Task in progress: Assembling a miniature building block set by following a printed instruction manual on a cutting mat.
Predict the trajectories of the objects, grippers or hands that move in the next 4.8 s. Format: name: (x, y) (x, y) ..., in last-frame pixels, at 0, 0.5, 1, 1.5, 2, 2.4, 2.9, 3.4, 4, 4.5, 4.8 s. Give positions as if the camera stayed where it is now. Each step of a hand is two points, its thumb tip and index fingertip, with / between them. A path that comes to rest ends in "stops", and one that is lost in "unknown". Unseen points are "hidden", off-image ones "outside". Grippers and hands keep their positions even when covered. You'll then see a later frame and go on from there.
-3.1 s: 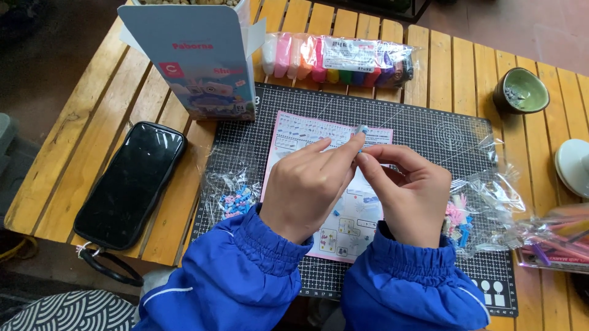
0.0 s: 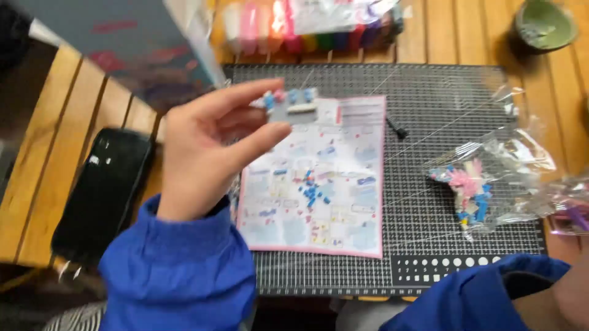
gray baseplate block model: (291, 105) (294, 108) (298, 114) (275, 107) (281, 117) (277, 128) stops
left hand: (289, 131)/(278, 85) (291, 131)/(281, 86) (291, 132)/(286, 95) (275, 121)/(266, 89) (272, 128)/(275, 102) (265, 138)/(276, 117) (262, 137)/(273, 119) stops

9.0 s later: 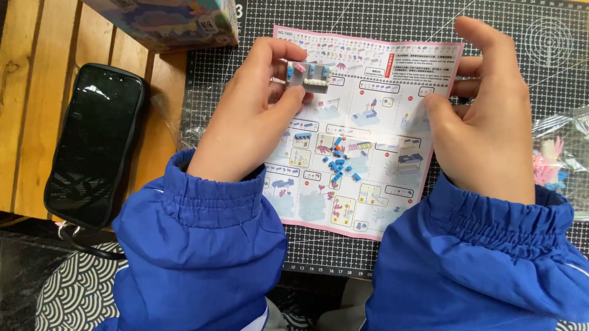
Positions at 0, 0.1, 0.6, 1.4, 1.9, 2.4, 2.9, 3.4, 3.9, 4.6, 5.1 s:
gray baseplate block model: (307, 76) (308, 76) (308, 76) (308, 75) (310, 75) (332, 83) (338, 84) (343, 85) (345, 88) (343, 82) (339, 89)
tiny light blue brick: hidden hidden hidden hidden (305, 132) (350, 74) (355, 76) (359, 77) (359, 79) (359, 83) (357, 92)
left hand: (296, 88)/(303, 62) (296, 89)/(303, 62) (297, 88)/(304, 63) (298, 86)/(303, 60) (300, 89)/(304, 61) (323, 97)/(331, 64) (338, 94)/(334, 64) (343, 97)/(346, 57) (345, 105)/(351, 59) (346, 99)/(342, 68) (349, 99)/(343, 64)
right hand: (442, 99)/(459, 24) (442, 99)/(462, 24) (466, 72)/(479, 20) (331, 141)/(323, 130) (321, 136)/(313, 128) (360, 74)/(357, 73) (370, 73)/(362, 76) (372, 77)/(365, 79) (370, 81)/(363, 76) (359, 95)/(369, 73) (357, 103)/(364, 75)

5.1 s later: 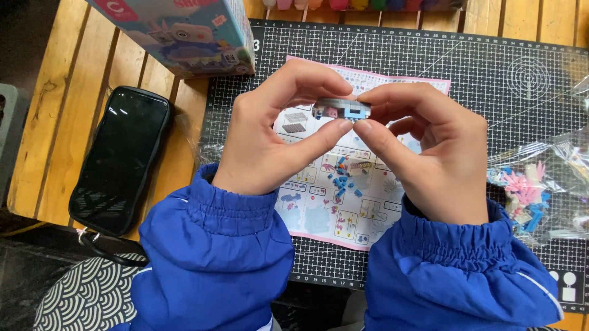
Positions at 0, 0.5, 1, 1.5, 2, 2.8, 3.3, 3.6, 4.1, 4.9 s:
gray baseplate block model: (341, 110) (347, 113) (347, 116) (346, 116) (347, 114) (301, 83) (301, 83) (300, 83) (299, 80) (299, 75)
left hand: (350, 118)/(345, 91) (351, 128)/(355, 97) (337, 112)/(338, 108) (337, 112)/(329, 109) (327, 110)/(332, 108) (281, 78)/(278, 78) (279, 77)/(276, 76) (279, 78)/(280, 74) (278, 78)/(282, 71) (280, 75)/(284, 69)
right hand: (357, 122)/(362, 100) (368, 113)/(363, 104) (366, 112)/(362, 108) (365, 110)/(361, 105) (370, 107)/(364, 95) (510, 76)/(489, 65) (509, 78)/(489, 67) (512, 77)/(488, 66) (445, 90)/(429, 81) (370, 181)/(368, 181)

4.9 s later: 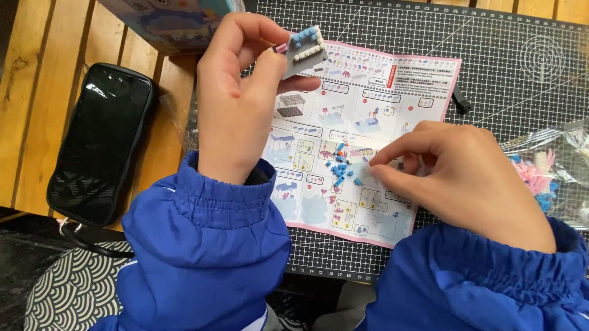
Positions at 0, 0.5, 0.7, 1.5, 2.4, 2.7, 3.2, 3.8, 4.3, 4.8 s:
gray baseplate block model: (301, 52) (301, 53) (302, 53) (310, 55) (315, 53) (318, 54) (317, 55) (317, 54) (337, 53) (383, 73)
tiny light blue brick: hidden hidden hidden hidden hidden hidden hidden hidden (387, 78) (410, 74)
left hand: (279, 52)/(284, 44) (279, 59)/(287, 43) (280, 60)/(291, 44) (287, 62)/(301, 45) (292, 65)/(305, 44) (292, 69)/(307, 46) (293, 72)/(307, 47) (293, 69)/(306, 44) (326, 77)/(329, 25) (369, 105)/(373, 61)
right hand: (374, 170)/(372, 170) (372, 162)/(364, 156) (350, 149)/(339, 144) (336, 154)/(337, 153) (339, 163)/(343, 158) (327, 162)/(338, 160) (314, 153)/(326, 155) (305, 148)/(315, 157) (388, 85)/(391, 83) (417, 70)/(414, 59)

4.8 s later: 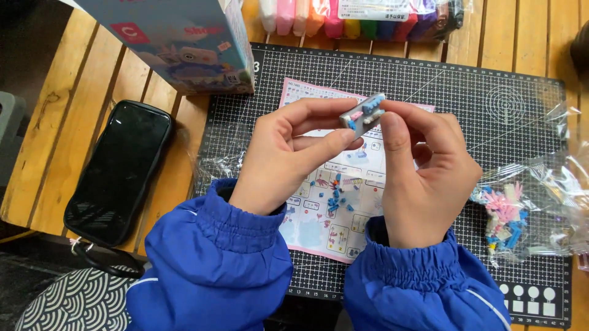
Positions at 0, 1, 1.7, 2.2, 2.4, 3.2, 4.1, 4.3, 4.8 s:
gray baseplate block model: (364, 115) (335, 97) (355, 118) (365, 129) (365, 129) (366, 131) (360, 123) (362, 124) (366, 133)
tiny light blue brick: (386, 115) (425, 109) (407, 117) (388, 116) (392, 115) hidden (363, 123) (366, 122) hidden
left hand: (353, 139)/(356, 105) (310, 101)/(324, 83) (344, 134)/(346, 97) (355, 150)/(364, 99) (357, 150)/(364, 100) (366, 164)/(363, 101) (354, 145)/(357, 96) (357, 146)/(361, 97) (357, 153)/(365, 108)
right hand: (390, 113)/(388, 104) (435, 111)/(421, 108) (420, 113)/(396, 119) (397, 120)/(392, 113) (400, 119)/(394, 112) (391, 121)/(391, 119) (371, 123)/(373, 122) (372, 122)/(379, 122) (372, 133)/(398, 108)

